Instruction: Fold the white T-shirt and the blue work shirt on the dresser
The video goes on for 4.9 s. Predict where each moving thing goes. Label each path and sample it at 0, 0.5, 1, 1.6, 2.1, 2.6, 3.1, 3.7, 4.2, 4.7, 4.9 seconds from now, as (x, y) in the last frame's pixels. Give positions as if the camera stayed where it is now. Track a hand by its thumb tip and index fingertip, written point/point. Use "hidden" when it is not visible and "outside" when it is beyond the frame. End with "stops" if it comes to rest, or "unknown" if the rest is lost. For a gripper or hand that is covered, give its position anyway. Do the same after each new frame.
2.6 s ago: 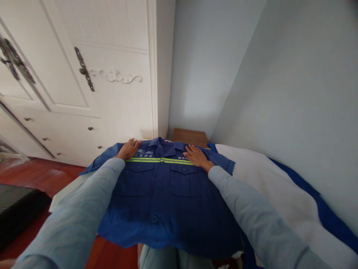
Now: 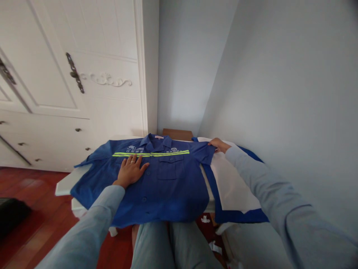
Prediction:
blue work shirt: (150, 178) (150, 179) (150, 179) (149, 181) (150, 182) (149, 185) (148, 184) (153, 188) (153, 183) stops
left hand: (146, 164)/(140, 156) (147, 164)/(141, 155) (147, 164)/(141, 155) (147, 164)/(141, 156) (147, 164)/(140, 156) (103, 149)/(102, 151) (97, 144)/(91, 146) (121, 159)/(121, 154) (134, 153)/(132, 146) (138, 155)/(135, 148) (98, 173)/(92, 167)
right hand: (207, 145)/(207, 144) (204, 155)/(208, 154) (210, 155)/(209, 154) (178, 175)/(174, 166) (175, 156)/(175, 151) (168, 160)/(167, 154) stops

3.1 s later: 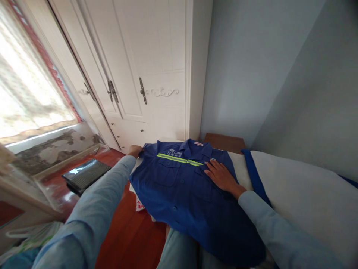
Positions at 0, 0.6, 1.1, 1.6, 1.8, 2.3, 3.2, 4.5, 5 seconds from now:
blue work shirt: (182, 191) (186, 198) (187, 193) (187, 193) (187, 193) (187, 193) (183, 196) (184, 220) (179, 236)
left hand: (148, 144)/(145, 144) (162, 161)/(163, 155) (173, 155)/(173, 149) (176, 159)/(175, 151) (145, 169)/(142, 163) (147, 212)/(148, 213) (155, 224)/(154, 216) (130, 252)/(130, 241) (100, 262)/(97, 245)
right hand: (205, 171)/(206, 163) (206, 171)/(206, 163) (206, 171)/(206, 163) (206, 171)/(207, 162) (207, 169)/(207, 161) (209, 167)/(210, 160) outside/(230, 266) outside unknown

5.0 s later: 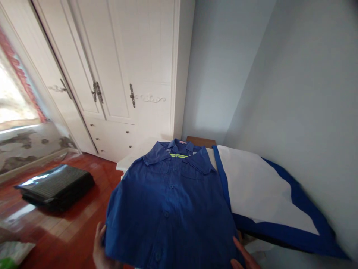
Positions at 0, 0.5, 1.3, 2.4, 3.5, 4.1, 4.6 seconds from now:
blue work shirt: (170, 196) (171, 195) (182, 151) (177, 158) stops
left hand: (107, 228)/(100, 219) (92, 221)/(82, 203) (158, 127)/(157, 125) (158, 156)/(158, 150) (160, 146)/(157, 144) (139, 166)/(139, 164) (169, 163)/(171, 162)

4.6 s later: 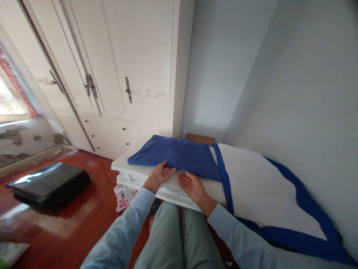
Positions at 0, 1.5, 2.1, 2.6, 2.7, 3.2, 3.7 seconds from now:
blue work shirt: (176, 155) (175, 166) (264, 188) (276, 199) (280, 194) (255, 195) (253, 193)
left hand: (167, 163)/(170, 162) (129, 154)/(128, 153) (204, 135)/(204, 133) (227, 135)/(228, 133) (228, 131)/(229, 129) (222, 141)/(219, 140) (243, 175)/(238, 166)
right hand: (186, 173)/(184, 174) (195, 146)/(197, 146) (318, 166)/(322, 178) outside (355, 199)/(356, 219) (300, 206)/(299, 216) (292, 212)/(287, 214)

